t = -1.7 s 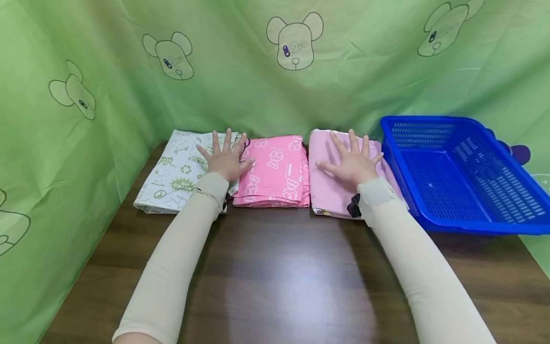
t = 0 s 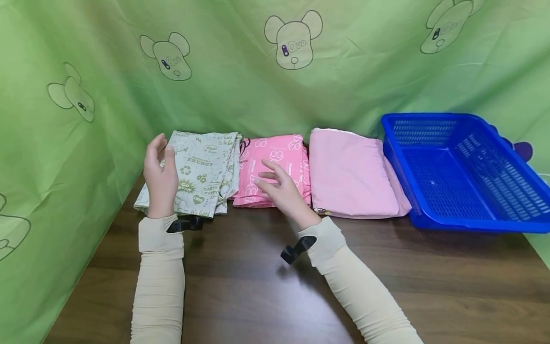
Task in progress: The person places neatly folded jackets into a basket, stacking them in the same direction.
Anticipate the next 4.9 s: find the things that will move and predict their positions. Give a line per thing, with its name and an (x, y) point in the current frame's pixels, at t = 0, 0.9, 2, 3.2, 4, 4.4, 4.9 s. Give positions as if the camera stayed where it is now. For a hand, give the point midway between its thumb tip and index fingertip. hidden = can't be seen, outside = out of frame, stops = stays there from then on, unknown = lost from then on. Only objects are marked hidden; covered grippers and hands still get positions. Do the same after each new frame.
white folded jacket with green print: (191, 173) (193, 174) (194, 173) (193, 176) (190, 173) (191, 163) (206, 154)
left hand: (182, 140) (164, 173) (172, 173) (171, 176) (173, 169) (168, 163) (182, 154)
right hand: (274, 170) (244, 185) (231, 179) (231, 182) (231, 180) (232, 173) (247, 164)

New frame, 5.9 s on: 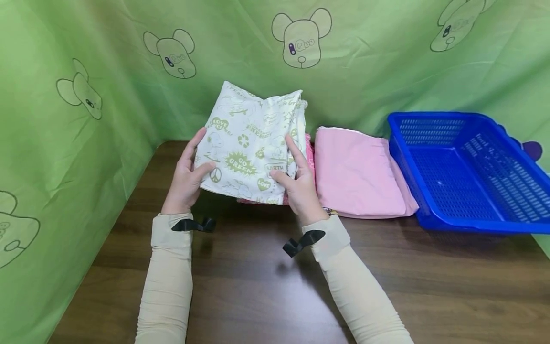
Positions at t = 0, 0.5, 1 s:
white folded jacket with green print: (252, 145) (272, 144) (296, 145)
left hand: (225, 146) (243, 147) (266, 150)
right hand: (293, 153) (316, 152) (345, 151)

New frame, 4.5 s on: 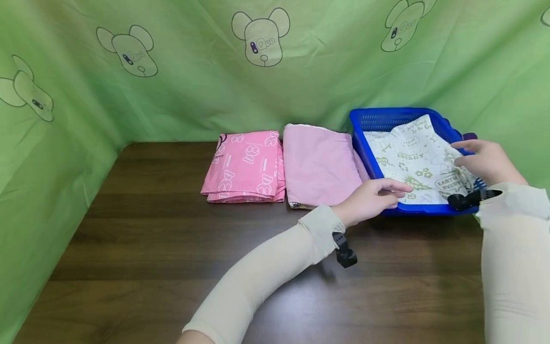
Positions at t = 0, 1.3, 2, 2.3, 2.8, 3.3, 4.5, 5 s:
bright pink folded jacket with white print: (246, 166) (246, 166) (246, 166) (246, 166) (246, 166) (245, 166) (231, 172) (230, 172)
left hand: (420, 194) (346, 173) (265, 149) (237, 142) (224, 149) (225, 164) (215, 179) (214, 180)
right hand: (469, 152) (396, 137) (334, 153) (310, 156) (294, 164) (284, 171) (275, 176) (275, 174)

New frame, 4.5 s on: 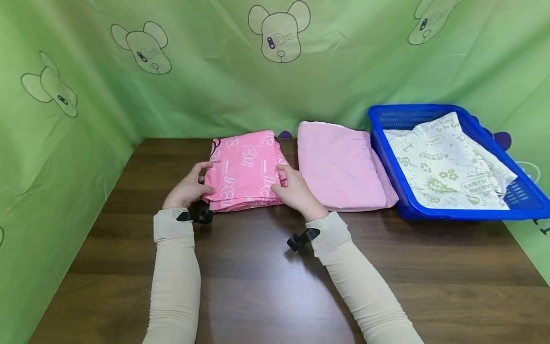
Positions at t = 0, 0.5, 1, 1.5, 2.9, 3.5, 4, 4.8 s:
bright pink folded jacket with white print: (245, 170) (244, 170) (243, 170) (244, 175) (252, 173) (255, 163) (263, 154) (287, 145)
left hand: (229, 176) (228, 177) (229, 171) (233, 171) (244, 170) (246, 160) (251, 154) (271, 155)
right hand: (290, 175) (289, 173) (284, 169) (283, 172) (287, 172) (294, 167) (301, 163) (332, 152)

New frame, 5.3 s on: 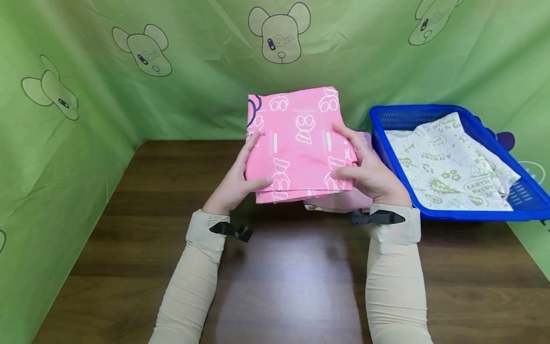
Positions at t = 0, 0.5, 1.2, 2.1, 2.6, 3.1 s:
bright pink folded jacket with white print: (298, 144) (313, 144) (337, 136) (401, 132) (428, 145) (444, 151)
left hand: (281, 155) (294, 158) (317, 150) (378, 144) (405, 153) (423, 156)
right hand: (348, 149) (362, 148) (397, 137) (478, 138) (512, 150) (509, 152)

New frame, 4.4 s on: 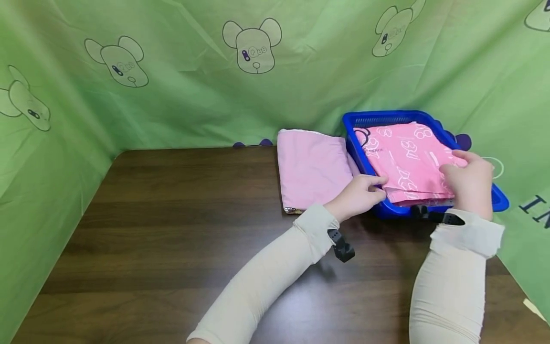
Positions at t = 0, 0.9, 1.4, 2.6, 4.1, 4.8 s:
plain light pink folded jacket: (315, 170) (315, 170) (315, 170) (315, 171) (298, 175) (296, 177)
left hand: (401, 187) (357, 178) (317, 167) (297, 178) (279, 180) (274, 178)
right hand: (464, 159) (417, 145) (382, 142) (349, 165) (341, 167) (333, 171)

